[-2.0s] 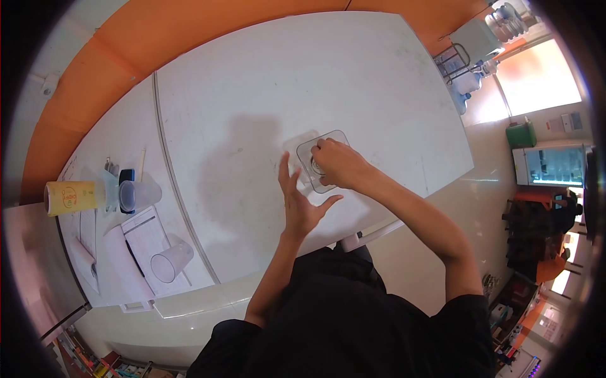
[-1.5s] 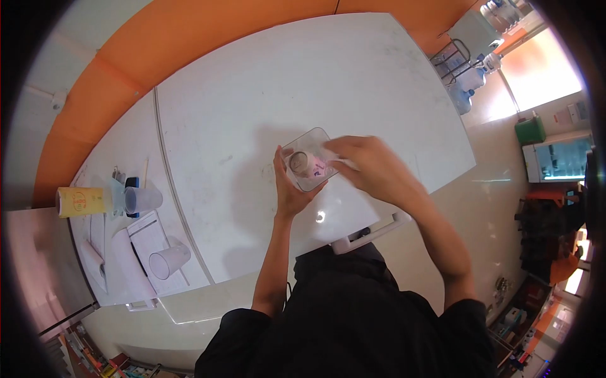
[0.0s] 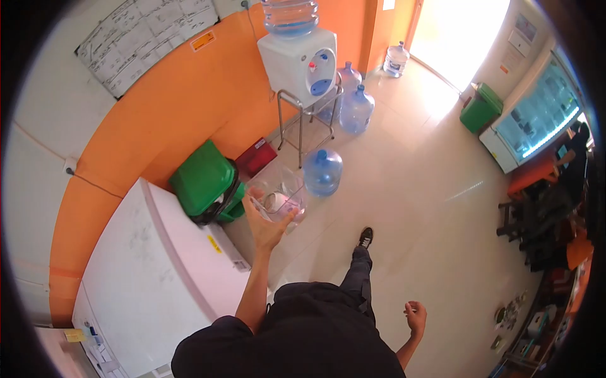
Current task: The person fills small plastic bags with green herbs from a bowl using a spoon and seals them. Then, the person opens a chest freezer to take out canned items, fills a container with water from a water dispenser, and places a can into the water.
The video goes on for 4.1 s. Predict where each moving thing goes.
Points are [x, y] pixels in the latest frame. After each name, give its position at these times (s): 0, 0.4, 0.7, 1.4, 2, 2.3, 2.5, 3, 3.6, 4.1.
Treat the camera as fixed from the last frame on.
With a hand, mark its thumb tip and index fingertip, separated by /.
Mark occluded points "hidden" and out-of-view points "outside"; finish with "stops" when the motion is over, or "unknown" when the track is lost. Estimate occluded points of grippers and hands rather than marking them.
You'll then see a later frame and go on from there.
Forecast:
clear square plastic container: [276, 194] [340, 112] [331, 79] [318, 80] [319, 79] stops
pink drink can: [281, 204] [348, 116] [335, 83] [320, 79] stops
left hand: [296, 211]/[256, 188] [355, 114]/[326, 107] [343, 83]/[319, 82] [330, 76]/[310, 80] [327, 76]/[308, 78] stops
right hand: [407, 303]/[409, 303] [437, 112]/[438, 108] [348, 38]/[343, 24] [310, 64]/[303, 42] [309, 64]/[302, 42] [309, 64]/[302, 40] [311, 62]/[303, 41] [313, 53]/[303, 43] stops

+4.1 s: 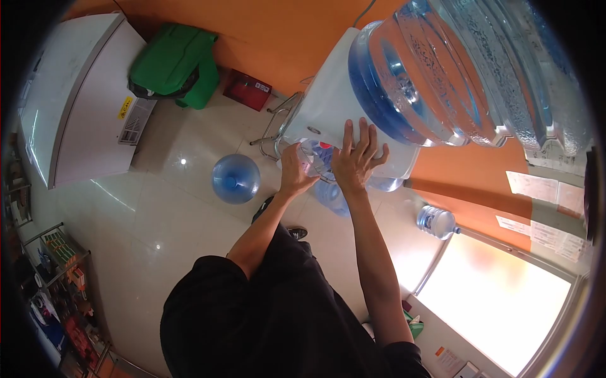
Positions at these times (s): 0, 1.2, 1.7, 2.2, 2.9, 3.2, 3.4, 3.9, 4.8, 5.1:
clear square plastic container: [312, 158] [312, 158] [312, 157] [312, 157] [312, 158] [308, 158] [303, 160] [257, 178] hidden hidden
pink drink can: [308, 163] [308, 164] [307, 163] [307, 163] [306, 162] [305, 160] [301, 163] [258, 186] [18, 204] [17, 178]
left hand: [318, 173]/[300, 143] [318, 174]/[300, 142] [318, 173]/[300, 142] [317, 173]/[300, 142] [316, 173]/[300, 141] [315, 173]/[298, 141] [313, 174]/[294, 143] [269, 201]/[240, 170] unknown
right hand: [347, 145]/[348, 123] [347, 144]/[349, 123] [347, 145]/[349, 123] [344, 147]/[348, 123] [342, 142]/[347, 124] [317, 148]/[347, 122] [325, 159]/[353, 131] [327, 285]/[342, 283] [220, 292]/[226, 291] [196, 265]/[200, 265]

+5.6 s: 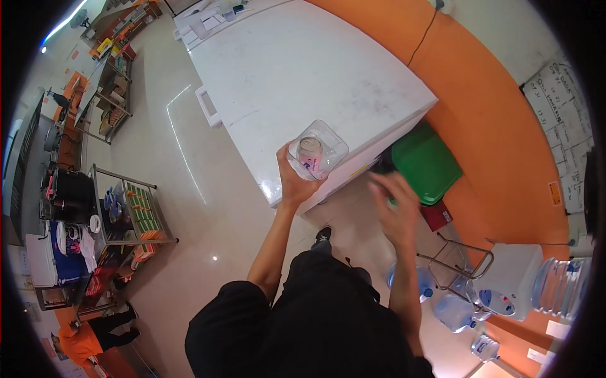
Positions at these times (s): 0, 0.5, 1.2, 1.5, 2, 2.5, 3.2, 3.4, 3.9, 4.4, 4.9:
clear square plastic container: [317, 149] [299, 140] [295, 140] [293, 140] [295, 139] [294, 140] [301, 136] [304, 135] [377, 130] [427, 154] [435, 170]
pink drink can: [311, 154] [298, 148] [296, 148] [295, 148] [295, 146] [298, 147] [307, 125] [318, 125] [410, 121] [487, 146] [474, 160]
left hand: [329, 171]/[292, 143] [317, 156]/[281, 137] [318, 156]/[277, 138] [317, 155]/[275, 138] [319, 156]/[276, 137] [316, 156]/[277, 136] [321, 154]/[281, 133] [323, 153]/[284, 130] [388, 154]/[360, 116] [429, 168]/[420, 143] [436, 181]/[430, 161]
right hand: [375, 193]/[376, 182] [300, 144]/[302, 145] [305, 147]/[304, 146] [302, 148]/[300, 145] [299, 147]/[298, 144] [303, 147]/[298, 136] [310, 131]/[319, 114] [325, 125]/[337, 114] [428, 125]/[427, 123] [496, 148]/[496, 154] [481, 163]/[481, 168]

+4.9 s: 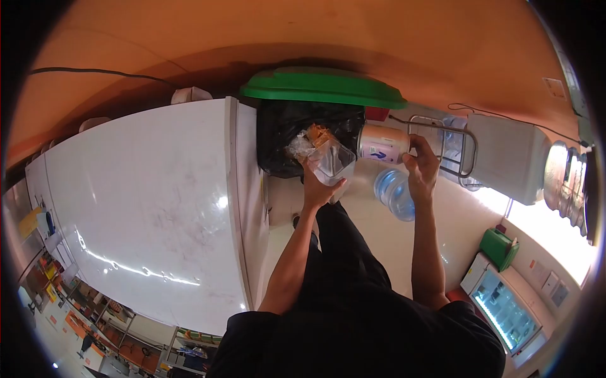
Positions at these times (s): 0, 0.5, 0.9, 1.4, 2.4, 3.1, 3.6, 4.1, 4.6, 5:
clear square plastic container: [331, 163] [344, 179] [347, 180] [348, 181] [346, 180] [382, 293] [453, 307] [491, 282] [499, 207] [501, 202]
pink drink can: [384, 145] [388, 152] [386, 152] [383, 147] [395, 168] [434, 318] [457, 317] [489, 280] [498, 210] [500, 203]
left hand: [344, 180]/[315, 156] [356, 182]/[325, 164] [356, 179]/[326, 163] [357, 173]/[327, 161] [355, 172]/[320, 155] [380, 301]/[365, 295] [449, 310]/[456, 308] [485, 288]/[499, 272] [499, 215]/[496, 203] [504, 204]/[499, 201]
right hand: [401, 155]/[406, 140] [404, 161]/[407, 146] [401, 161]/[406, 147] [397, 156]/[402, 143] [414, 181]/[417, 163] [442, 324]/[455, 311] [452, 320]/[463, 313] [488, 283]/[490, 279] [515, 212]/[538, 203] [513, 201]/[537, 202]

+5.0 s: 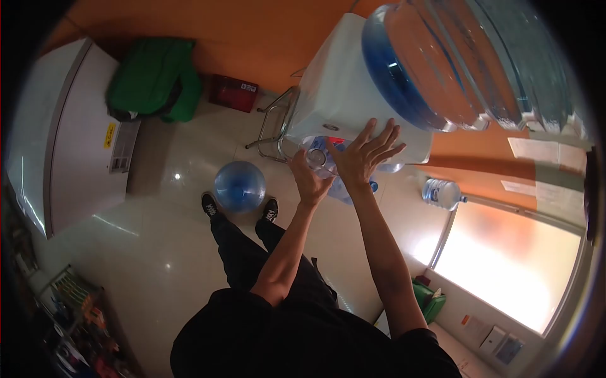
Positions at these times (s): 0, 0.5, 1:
right hand: [327, 139]/[375, 118] [357, 140]/[375, 116] [353, 139]/[377, 117]

